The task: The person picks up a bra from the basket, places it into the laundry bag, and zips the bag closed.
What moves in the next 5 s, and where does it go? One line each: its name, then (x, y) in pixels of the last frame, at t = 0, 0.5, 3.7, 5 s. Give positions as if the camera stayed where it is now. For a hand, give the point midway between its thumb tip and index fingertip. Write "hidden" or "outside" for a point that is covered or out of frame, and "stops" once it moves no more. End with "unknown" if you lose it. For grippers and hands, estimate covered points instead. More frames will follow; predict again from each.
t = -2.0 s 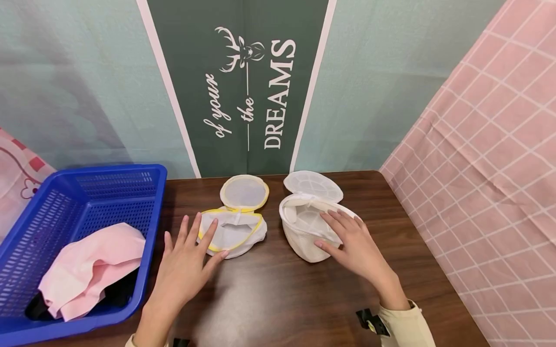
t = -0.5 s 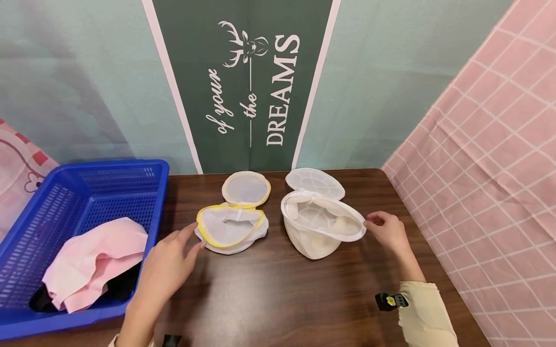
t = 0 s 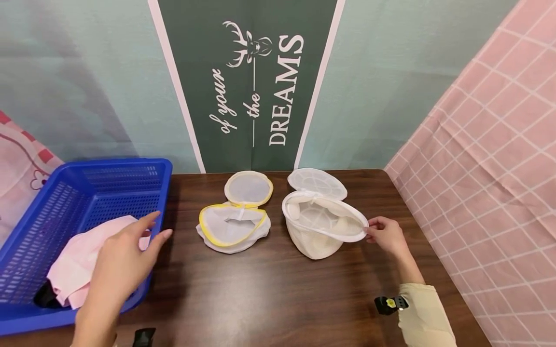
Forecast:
pink bra: (89, 256) (89, 256) (114, 247) (126, 247)
left hand: (165, 222) (112, 217) (96, 230) (112, 228)

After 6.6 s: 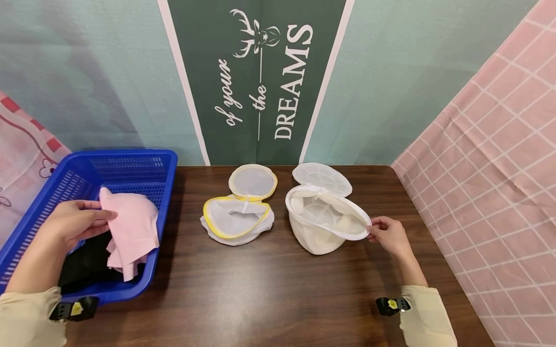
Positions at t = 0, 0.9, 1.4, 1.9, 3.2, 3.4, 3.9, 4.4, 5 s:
pink bra: (131, 229) (127, 221) (125, 216) (119, 201) (216, 191) (225, 191) (251, 189) (283, 188) (314, 192)
right hand: (376, 227) (374, 229) (376, 226) (376, 224) (371, 216) (370, 213) (366, 211) stops

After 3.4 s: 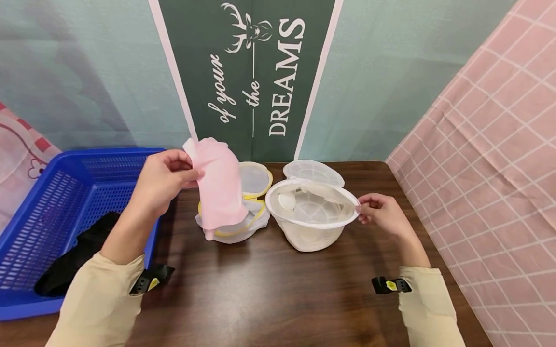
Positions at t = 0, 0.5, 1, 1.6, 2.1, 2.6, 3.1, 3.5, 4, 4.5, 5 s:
pink bra: (218, 185) (245, 184) (277, 181) (307, 186) (314, 187) (316, 188) (315, 192) (314, 199) stops
white mesh laundry bag: (312, 208) (312, 208) (316, 208) (317, 218) (313, 225) (313, 227) (312, 230) stops
left hand: (203, 170) (232, 168) (265, 164) (299, 169) (304, 170) (307, 172) (308, 178) (309, 189) (310, 197) (309, 192) (304, 204)
right hand: (364, 207) (360, 205) (359, 206) (358, 208) (356, 210) (355, 210) (352, 209) (350, 210) (346, 212) stops

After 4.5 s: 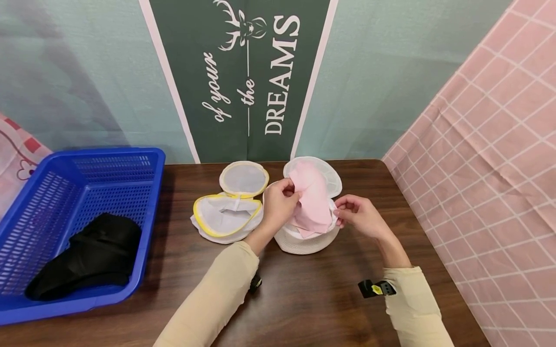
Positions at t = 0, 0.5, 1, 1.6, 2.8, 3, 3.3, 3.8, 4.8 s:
left hand: (305, 192) (300, 204) (304, 195) (310, 201) (299, 210) (300, 213) (304, 217) stops
right hand: (340, 213) (342, 211) (341, 213) (342, 212) (344, 204) (346, 204) (347, 205) (343, 204) (349, 188)

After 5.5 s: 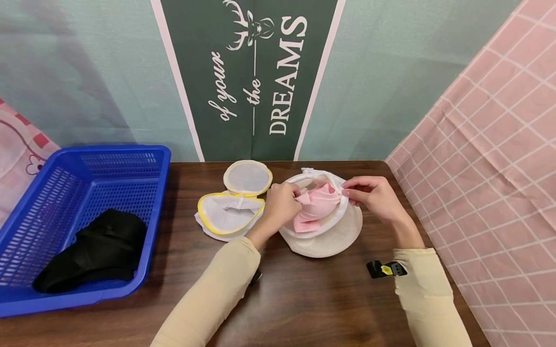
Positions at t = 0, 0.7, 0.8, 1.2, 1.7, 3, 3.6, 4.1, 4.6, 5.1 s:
pink bra: (317, 205) (320, 205) (320, 206) (317, 208) (319, 206) (328, 215) (329, 213) (329, 212) (330, 214) (323, 213)
white mesh laundry bag: (324, 224) (330, 222) (330, 222) (331, 223) stops
left hand: (303, 203) (309, 206) (308, 206) (308, 203) (310, 200) (323, 211) (325, 207) (329, 211) (330, 213) (302, 201)
right hand: (350, 192) (350, 186) (351, 187) (346, 190) (348, 189) (354, 203) (361, 211) (356, 203) (362, 202) (371, 207)

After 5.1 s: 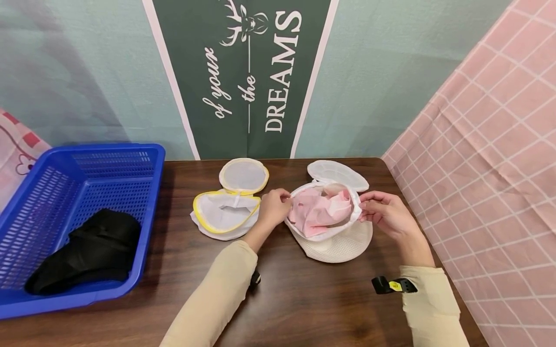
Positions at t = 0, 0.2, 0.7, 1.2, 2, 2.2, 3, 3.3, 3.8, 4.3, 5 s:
white mesh laundry bag: (331, 223) (332, 223) (332, 223) (326, 221) (323, 219) (323, 220) (318, 218) stops
left hand: (298, 199) (289, 205) (291, 211) (295, 201) (298, 197) (299, 198) (299, 200) (297, 199) (296, 198) (294, 198) (296, 203)
right hand: (368, 204) (370, 206) (372, 209) (375, 209) (360, 215) (354, 212) (347, 209) (350, 207) (344, 219) (331, 217) (335, 210)

